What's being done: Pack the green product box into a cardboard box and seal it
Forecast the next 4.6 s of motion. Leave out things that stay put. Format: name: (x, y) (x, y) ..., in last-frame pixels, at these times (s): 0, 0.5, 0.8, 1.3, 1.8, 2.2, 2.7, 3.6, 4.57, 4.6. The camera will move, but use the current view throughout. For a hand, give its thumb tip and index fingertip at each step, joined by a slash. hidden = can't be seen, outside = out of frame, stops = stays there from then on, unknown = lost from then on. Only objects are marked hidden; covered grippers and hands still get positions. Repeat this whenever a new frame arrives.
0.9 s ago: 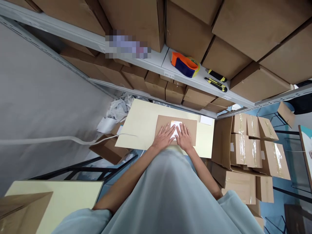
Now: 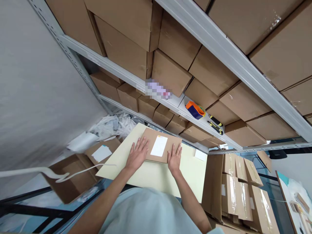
flat brown cardboard box: (159, 146) (157, 142) (155, 144) stops
orange and blue tape dispenser: (195, 110) (195, 110) (194, 109) (179, 146) (191, 167) (183, 172) (185, 175) (183, 180) (191, 161) (191, 161)
white shipping label: (159, 146) (155, 140) stops
left hand: (146, 149)/(149, 141) (145, 140)/(147, 134) (150, 147)/(153, 138) (169, 165)/(172, 159) (179, 182)/(182, 179) (164, 192)/(171, 183) (150, 195)/(161, 197) (162, 186)/(168, 184) (151, 159)/(150, 162) (151, 158)/(150, 162)
right hand: (169, 151)/(174, 144) (185, 119)/(189, 113) (192, 113)/(195, 112) (179, 151)/(177, 148) (185, 183)/(180, 172) (182, 185)/(179, 183) (186, 182)/(178, 179) (184, 188)/(182, 188) (189, 167)/(192, 163) (189, 167)/(192, 162)

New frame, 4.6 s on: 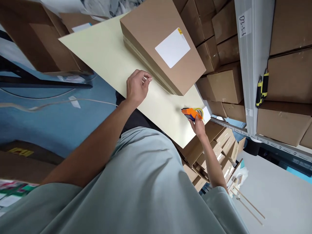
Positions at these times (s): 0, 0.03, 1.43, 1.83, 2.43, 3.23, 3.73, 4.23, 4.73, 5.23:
flat brown cardboard box: (163, 47) (163, 47) (173, 54) (172, 69) (176, 79) (167, 82) (162, 90) (154, 90) (149, 89) (152, 83)
orange and blue tape dispenser: (193, 114) (193, 114) (183, 117) (166, 121) (185, 128) (167, 116) (164, 127) (192, 124) (184, 116) (165, 124)
white shipping label: (173, 47) (173, 47) (174, 53) (174, 67) (177, 78) (169, 78) (164, 85) (154, 89) (151, 89) (148, 83)
left hand: (153, 75)/(150, 80) (152, 75)/(149, 80) (190, 89)/(196, 75) (184, 101)/(186, 94) (178, 111)/(179, 107) (191, 98)/(195, 86) (186, 103)/(188, 99) (166, 119)/(167, 120) (185, 98)/(184, 86) (166, 115)/(170, 112)
right hand: (189, 119)/(193, 116) (189, 118)/(193, 116) (178, 121)/(180, 120) (165, 128)/(163, 124) (184, 133)/(184, 131) (168, 123)/(165, 115) (166, 134)/(164, 127) (191, 130)/(190, 127) (183, 123)/(181, 120) (168, 130)/(164, 124)

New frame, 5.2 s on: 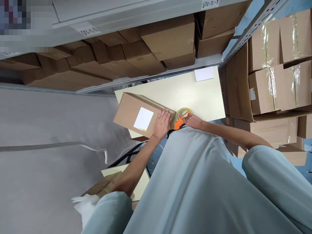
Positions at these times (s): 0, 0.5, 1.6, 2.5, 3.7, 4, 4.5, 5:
flat brown cardboard box: (144, 116) (147, 112) (134, 123) (143, 113) (144, 112) (145, 114) (144, 118) (141, 111)
orange and blue tape dispenser: (182, 119) (191, 97) outside hidden hidden outside stops
white shipping label: (143, 119) (147, 117) (128, 125) (146, 116) (147, 116) (147, 115) (145, 117) (146, 129)
left hand: (169, 119)/(172, 112) (171, 124)/(177, 118) (118, 32)/outside (157, 123)/(148, 117) (158, 121)/(149, 116) (157, 119)/(148, 114) (136, 88)/(131, 85) (124, 112)/(127, 108)
right hand: (188, 120)/(183, 118) (196, 103)/(192, 100) outside (182, 103)/(180, 101) (171, 117)/(172, 118) (168, 114)/(173, 108) (176, 115)/(170, 115) (179, 115)/(181, 106)

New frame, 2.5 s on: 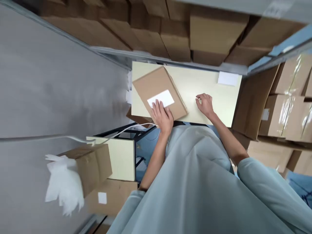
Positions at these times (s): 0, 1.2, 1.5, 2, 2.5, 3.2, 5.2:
flat brown cardboard box: (159, 96) (160, 94) (161, 97) (158, 100) (163, 92) (167, 97) (159, 88)
white shipping label: (161, 99) (162, 100) (162, 99) (159, 100) (160, 111) hidden hidden
left hand: (168, 110)/(161, 101) (168, 109)/(162, 101) (169, 107)/(161, 99) (162, 69)/(158, 64) (143, 87)/(146, 84) (158, 93)/(153, 90) (138, 75)/(148, 76)
right hand: (197, 100)/(195, 98) (183, 109)/(181, 112) (181, 105)/(185, 102) (187, 109)/(181, 108) (195, 110)/(198, 102) (191, 100)/(196, 97) (204, 87)/(194, 86)

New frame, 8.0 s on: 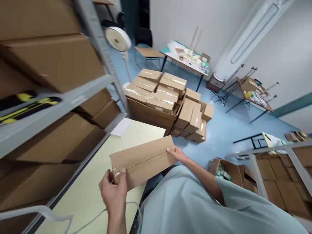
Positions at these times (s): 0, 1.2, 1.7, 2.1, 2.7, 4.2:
flat brown cardboard box: (143, 162) (230, 132) (234, 120) (232, 110) (241, 101) (211, 73)
left hand: (124, 169)/(109, 170) (223, 125)/(220, 122) (226, 113)/(223, 112) (225, 106)/(222, 104) (236, 98)/(233, 97) (210, 72)/(207, 73)
right hand: (167, 150)/(166, 148) (240, 137)/(236, 140) (243, 122)/(241, 128) (239, 111)/(237, 115) (245, 102)/(243, 105) (214, 71)/(211, 74)

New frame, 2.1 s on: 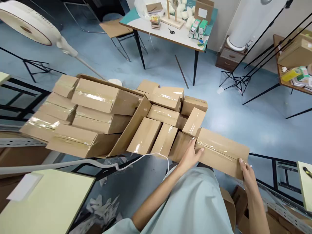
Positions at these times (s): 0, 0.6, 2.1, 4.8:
flat brown cardboard box: (222, 153) (272, 106) (212, 26) (134, 85)
left hand: (202, 149)/(199, 138) (248, 111)/(244, 105) (200, 44)/(194, 48) (148, 86)/(150, 86)
right hand: (239, 159)/(236, 159) (273, 116)/(266, 119) (214, 37)/(210, 46) (135, 80)/(134, 81)

